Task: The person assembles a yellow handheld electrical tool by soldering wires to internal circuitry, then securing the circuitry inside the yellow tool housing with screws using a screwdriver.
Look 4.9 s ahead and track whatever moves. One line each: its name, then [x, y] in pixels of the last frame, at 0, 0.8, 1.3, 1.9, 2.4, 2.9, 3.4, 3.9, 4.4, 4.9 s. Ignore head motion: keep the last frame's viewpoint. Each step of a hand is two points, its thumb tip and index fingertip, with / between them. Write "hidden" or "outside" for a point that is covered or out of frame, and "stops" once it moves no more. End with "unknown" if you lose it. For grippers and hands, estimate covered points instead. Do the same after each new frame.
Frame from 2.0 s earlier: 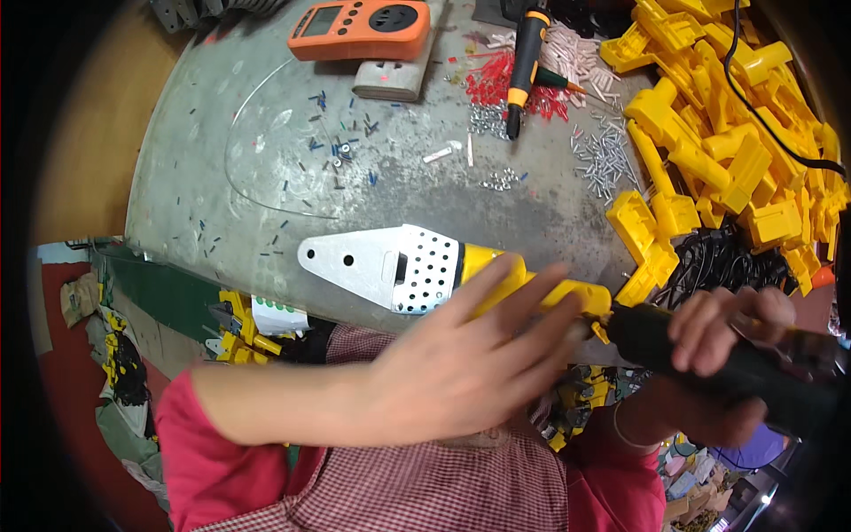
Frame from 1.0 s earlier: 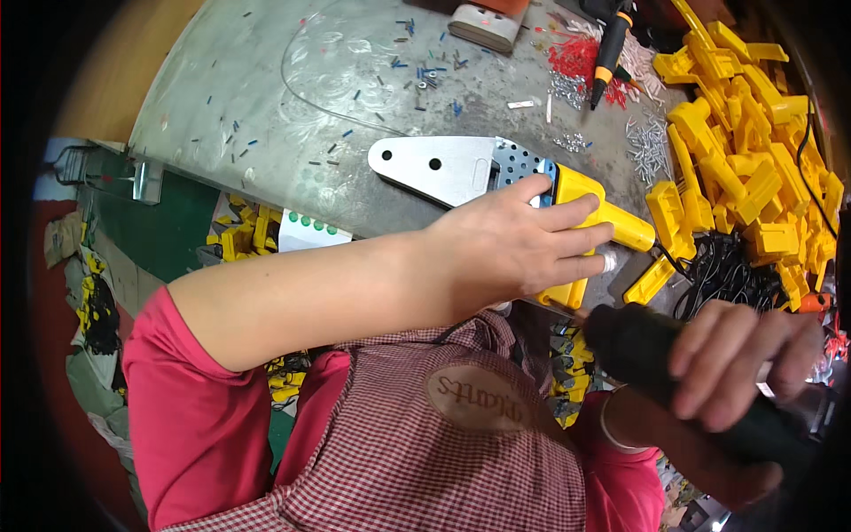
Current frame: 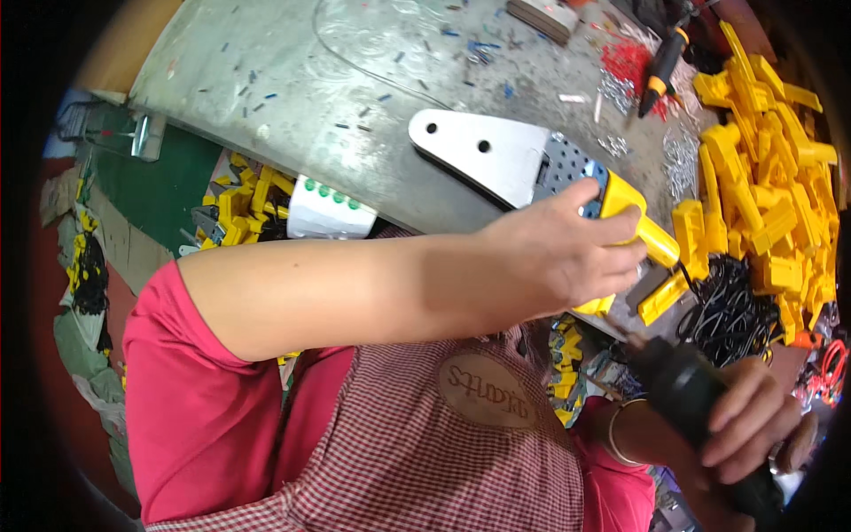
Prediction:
yellow pipe welding tool with metal plate and cord: [606, 197] [597, 200] [564, 198] [623, 223] [623, 223] [627, 233] [594, 245] [586, 230] [580, 243] [568, 230]
dark green electric screwdriver: [707, 412] [689, 387] [748, 392] [734, 328] [734, 328] [734, 328] [734, 328] [734, 328] [744, 334] [747, 350]
long metal screw: hidden hidden hidden hidden hidden [636, 259] [603, 259] hidden hidden hidden
left hand: [591, 286]/[627, 272] [599, 299]/[602, 290] [549, 320]/[595, 272] [685, 165]/[707, 169] [703, 161]/[733, 179] [635, 187]/[683, 202] [612, 232]/[650, 236] [611, 195]/[629, 189] [608, 221]/[641, 215] [538, 250]/[576, 169]
right hand: [722, 499]/[754, 431] [732, 450]/[732, 418] [769, 382]/[772, 374] [674, 308]/[677, 299] [671, 326]/[678, 322] [634, 281]/[652, 273] [608, 274]/[616, 266] [562, 296]/[607, 240] [723, 318]/[743, 350] [779, 378]/[784, 314]

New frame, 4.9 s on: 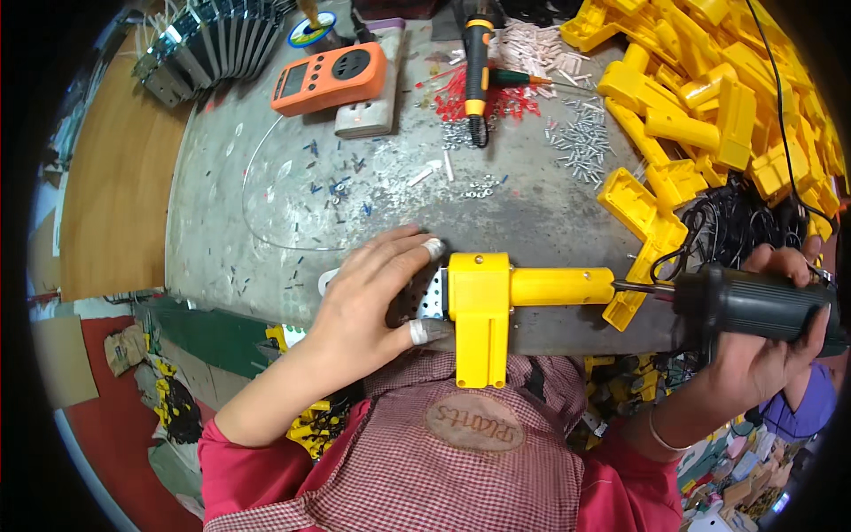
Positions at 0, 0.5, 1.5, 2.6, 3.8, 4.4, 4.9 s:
dark green electric screwdriver: [758, 306] [678, 275] [668, 320] [663, 312] [668, 314] [660, 323] [691, 294]
left hand: [441, 321]/[437, 244] [452, 321]/[441, 258] [448, 319]/[440, 257] [466, 200]/[466, 191] [437, 316]/[429, 303] [436, 326]/[430, 313] [445, 232]/[456, 213]
right hand: [815, 320]/[796, 227] [751, 267]/[721, 227] [747, 318]/[719, 277] [735, 313]/[710, 267] [742, 316]/[713, 278] [739, 317]/[709, 281] [764, 295]/[735, 247]

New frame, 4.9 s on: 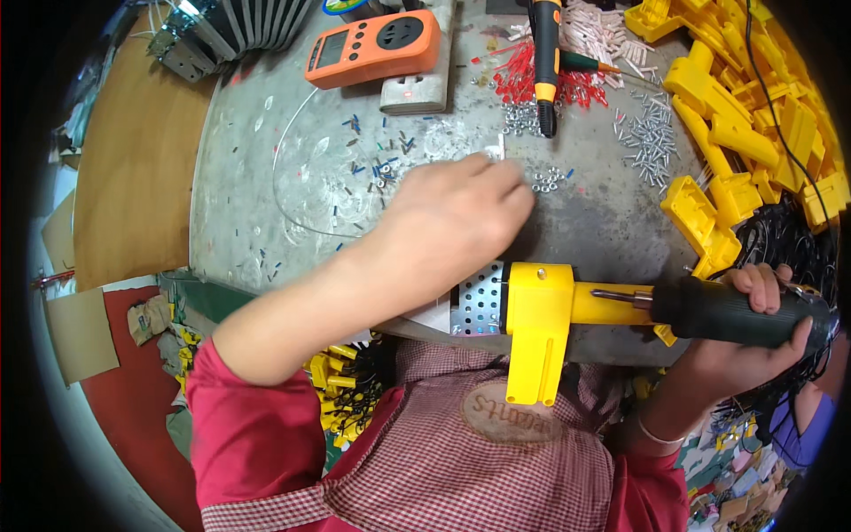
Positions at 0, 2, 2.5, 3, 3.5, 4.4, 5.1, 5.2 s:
yellow pipe welding tool with metal plate and cord: [532, 299] [522, 298] [524, 294] [416, 314] [311, 215] stops
dark green electric screwdriver: [738, 314] [755, 359] [802, 317] [810, 314] stops
white sheet of green stickers: [341, 328] [341, 328] [341, 328] [341, 328] [341, 328] [352, 327] [361, 333] [360, 333]
left hand: [498, 224]/[511, 204] [449, 282]/[455, 256] [465, 326]/[469, 238] [365, 338]/[357, 268] [286, 240]/[271, 211] [377, 355]/[379, 318] [366, 364]/[377, 330] [366, 364]/[377, 331]
right hand: [804, 329]/[786, 274] [826, 360]/[813, 292] [779, 321]/[804, 319] unknown

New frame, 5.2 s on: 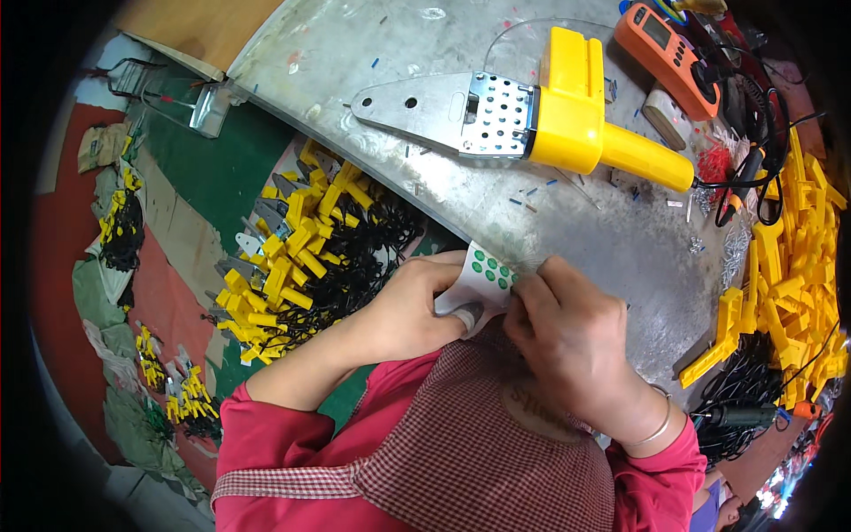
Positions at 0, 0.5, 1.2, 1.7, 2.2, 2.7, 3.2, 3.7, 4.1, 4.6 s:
yellow pipe welding tool with metal plate and cord: [558, 129] [558, 129] [558, 129] [556, 117] [351, 282] hidden hidden hidden hidden hidden
metal heating plate with white wires: hidden hidden hidden hidden hidden hidden outside [625, 86] [605, 299] [641, 325]
left hand: [460, 319]/[497, 286] [462, 316]/[495, 294] [382, 223]/[373, 189] [642, 196]/[666, 157] [408, 311]/[424, 283] [286, 289]/[281, 287] outside [596, 113]/[650, 40] [604, 354]/[669, 300] [636, 367]/[683, 295]
right hand: [522, 310]/[534, 306] [520, 315]/[531, 309] [638, 141]/[644, 145] [728, 89]/[728, 54] [774, 275]/[773, 228] [616, 349]/[613, 315] [606, 363]/[614, 330] [754, 235]/[752, 227] [737, 128]/[743, 128] [695, 339]/[696, 332]

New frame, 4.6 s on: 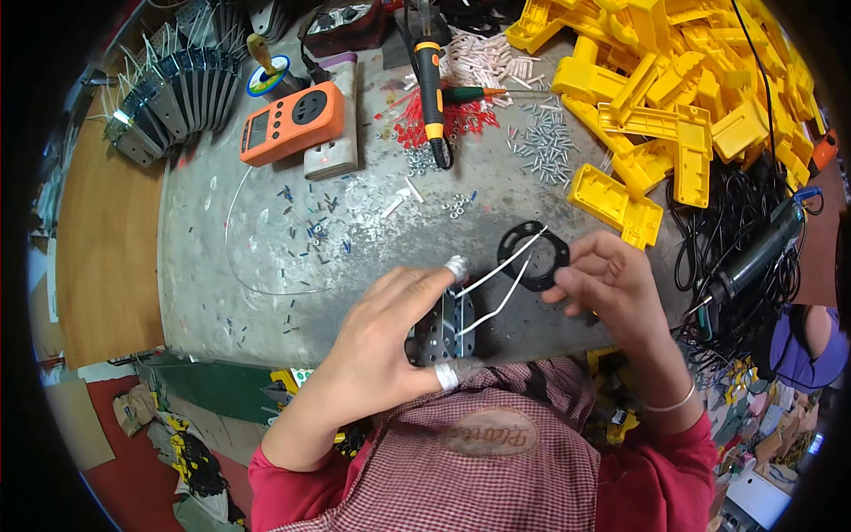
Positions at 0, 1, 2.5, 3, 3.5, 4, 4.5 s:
metal heating plate with white wires: [441, 330] [403, 315] [451, 312] stops
yellow plastic housing half: [628, 214] [628, 214] [455, 303] [443, 316] [424, 329] [406, 282] [443, 255]
black plastic ring: [533, 255] [464, 304] [470, 304] [470, 304] [470, 304] [470, 304] hidden
long metal screws: hidden hidden hidden hidden [640, 258] [602, 261] [518, 266]
left hand: [464, 370]/[452, 271] [472, 342]/[478, 285] [370, 377]/[396, 262] [389, 389]/[387, 270] [375, 394]/[386, 283] [401, 357]/[400, 276] [434, 325]/[417, 254]
right hand: [555, 274]/[561, 260] [615, 310]/[594, 277] [682, 253]/[680, 253] [681, 257]/[680, 254] [649, 265]/[654, 254] [593, 286]/[592, 279] [544, 275]/[557, 242]

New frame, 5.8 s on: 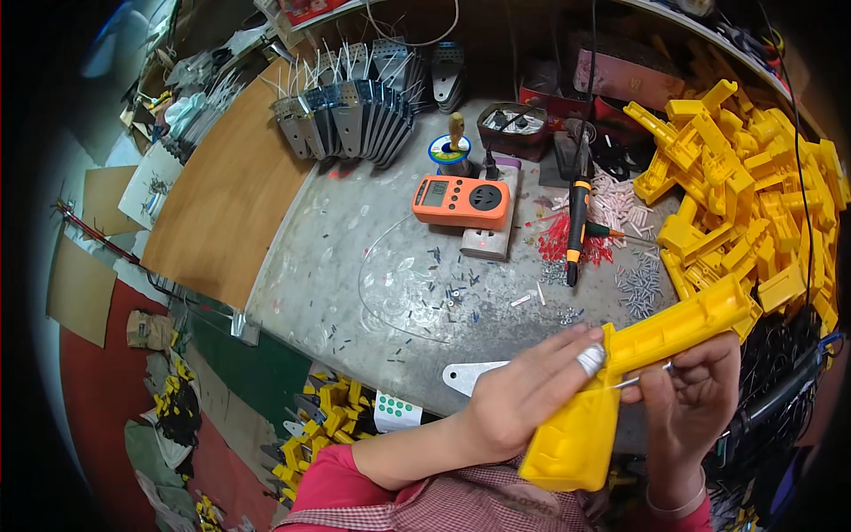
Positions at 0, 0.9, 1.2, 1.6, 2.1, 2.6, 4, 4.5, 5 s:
dark green electric screwdriver: [781, 379] [781, 379] [781, 379] [781, 379] [781, 379] [781, 379] [712, 389] [713, 388] [702, 387]
metal heating plate with white wires: [472, 378] [516, 388] [524, 390] [522, 392] [518, 387] [497, 385] [513, 377] [512, 374] [551, 377]
yellow plastic housing half: [605, 366] [606, 372] [584, 384] [585, 387] [584, 386] [582, 392] [592, 390] stops
long metal screws: [628, 382] [569, 406] [603, 417] hidden hidden hidden hidden hidden hidden
left hand: [573, 394]/[592, 346] [535, 423]/[557, 361] [541, 425]/[557, 363] [540, 426]/[557, 365] [542, 413]/[582, 354] [530, 427]/[592, 403] [553, 427]/[611, 375] [563, 429]/[618, 373] [569, 387]/[586, 328]
right hand: [647, 378]/[660, 378] [631, 407]/[633, 361] [610, 419]/[612, 376] [608, 421]/[610, 386] [594, 429]/[613, 392] [671, 409]/[702, 373] [762, 380]/[744, 358] [763, 381]/[745, 356] [750, 381]/[733, 355]

